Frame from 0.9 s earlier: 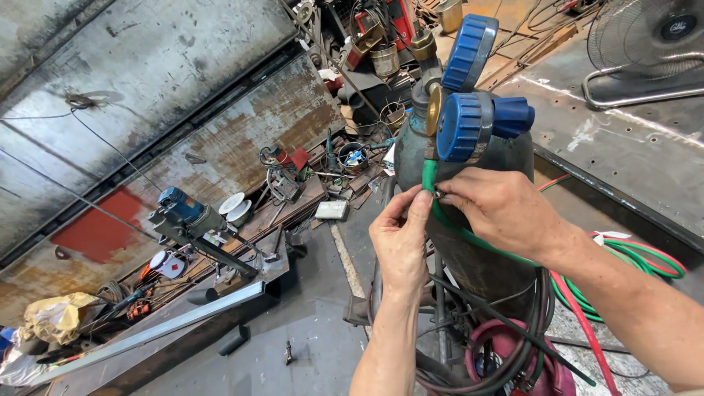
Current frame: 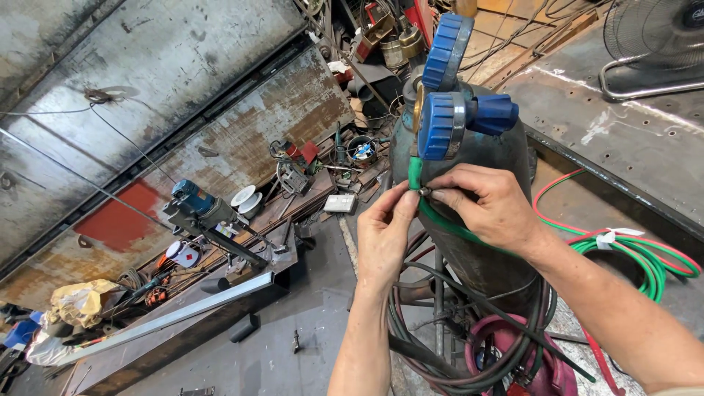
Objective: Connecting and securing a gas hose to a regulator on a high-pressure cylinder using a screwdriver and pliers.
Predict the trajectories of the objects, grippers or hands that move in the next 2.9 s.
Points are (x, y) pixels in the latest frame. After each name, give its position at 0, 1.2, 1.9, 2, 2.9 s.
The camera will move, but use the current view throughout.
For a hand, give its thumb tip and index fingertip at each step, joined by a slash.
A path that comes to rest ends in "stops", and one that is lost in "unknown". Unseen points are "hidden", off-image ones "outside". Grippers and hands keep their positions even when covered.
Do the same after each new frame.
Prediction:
small metal hose clamp: (425, 191) (437, 178) (432, 171) stops
green gas hose: (432, 216) (447, 215) (428, 204) (427, 205) (433, 215)
left hand: (413, 197)/(416, 183) (434, 172)/(417, 170) (418, 171)/(427, 169) (416, 171)/(429, 169) (417, 175)/(423, 170)
right hand: (440, 195)/(434, 185) (437, 182)/(436, 172) (448, 174)/(443, 166) (447, 174)/(444, 166) (443, 175)/(440, 167)

